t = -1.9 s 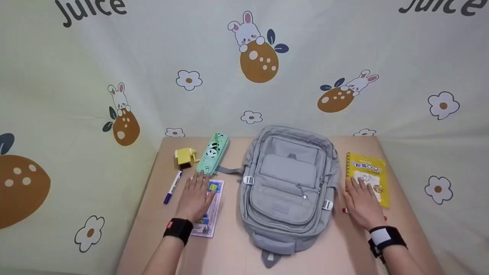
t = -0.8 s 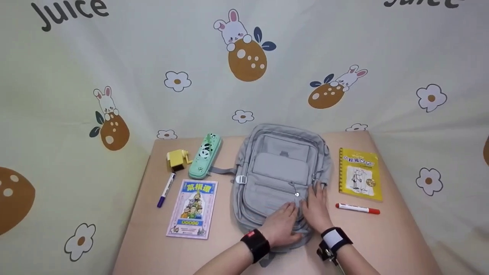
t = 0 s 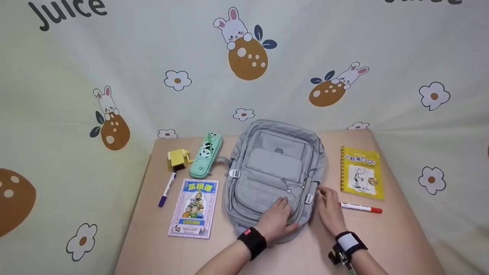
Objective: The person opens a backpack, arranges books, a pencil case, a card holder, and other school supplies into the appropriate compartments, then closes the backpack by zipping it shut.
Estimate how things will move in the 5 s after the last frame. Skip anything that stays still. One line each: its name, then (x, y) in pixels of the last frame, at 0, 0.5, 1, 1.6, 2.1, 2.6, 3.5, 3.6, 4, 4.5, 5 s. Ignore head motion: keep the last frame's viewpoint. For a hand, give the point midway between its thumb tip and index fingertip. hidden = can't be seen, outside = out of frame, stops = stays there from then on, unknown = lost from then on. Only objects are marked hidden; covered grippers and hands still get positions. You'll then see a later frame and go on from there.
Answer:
gray backpack: (275, 181) (279, 182) (280, 182) (287, 183) stops
left hand: (290, 222) (297, 221) (234, 190) (250, 201) (252, 204) (242, 189) (244, 184) (244, 184) (243, 185) (242, 187) (240, 195)
right hand: (315, 194) (299, 199) (303, 204) (278, 194) (253, 194) (256, 194) (249, 188) stops

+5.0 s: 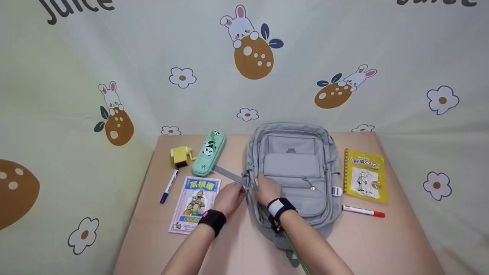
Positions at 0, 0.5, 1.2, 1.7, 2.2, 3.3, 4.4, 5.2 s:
left hand: (241, 195) (245, 191) (245, 191) (242, 199) (244, 213) (243, 214) (263, 235) (262, 234)
right hand: (253, 185) (253, 186) (257, 222) (260, 219) (258, 220) (291, 233) (291, 234) (324, 226)

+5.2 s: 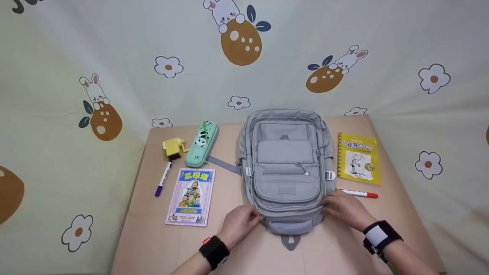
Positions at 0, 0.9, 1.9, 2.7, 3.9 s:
left hand: (257, 221) (281, 223) (279, 226) (296, 225) (263, 217)

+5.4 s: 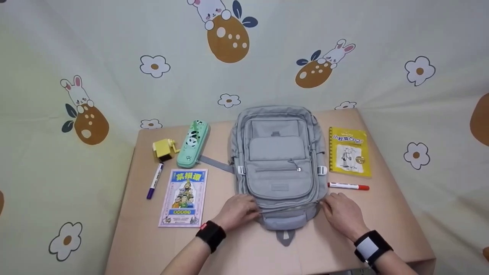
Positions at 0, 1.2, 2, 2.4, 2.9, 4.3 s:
left hand: (256, 216) (284, 216) (280, 219) (277, 220) (297, 213) (300, 217)
right hand: (319, 206) (317, 207) (326, 196) (324, 195) (322, 196) (321, 163)

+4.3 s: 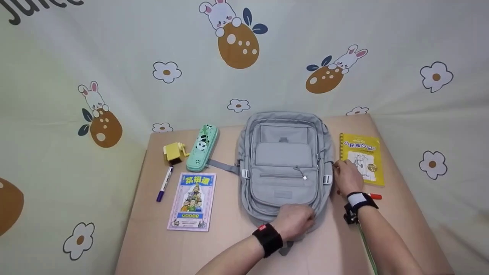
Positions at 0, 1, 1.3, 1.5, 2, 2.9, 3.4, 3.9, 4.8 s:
left hand: (308, 225) (303, 224) (270, 224) (260, 221) (262, 204) (258, 161) (253, 163) (194, 199) (175, 221)
right hand: (331, 170) (318, 211) (320, 212) (321, 211) (318, 209) (310, 169) stops

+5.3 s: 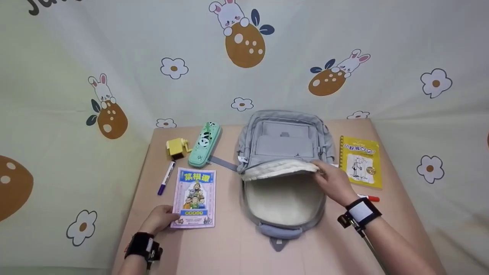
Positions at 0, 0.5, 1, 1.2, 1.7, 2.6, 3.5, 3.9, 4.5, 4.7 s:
pink illustrated book: (194, 198) (213, 203) (260, 209) (276, 201) (282, 185) (278, 179) hidden hidden hidden hidden
left hand: (174, 217) (191, 218) (237, 219) (255, 210) (263, 189) (254, 183) (261, 191) (257, 191) stops
right hand: (308, 169) (307, 166) (306, 163) (305, 163) (306, 163) (306, 165) (304, 185) (302, 191) (333, 181) (355, 174)

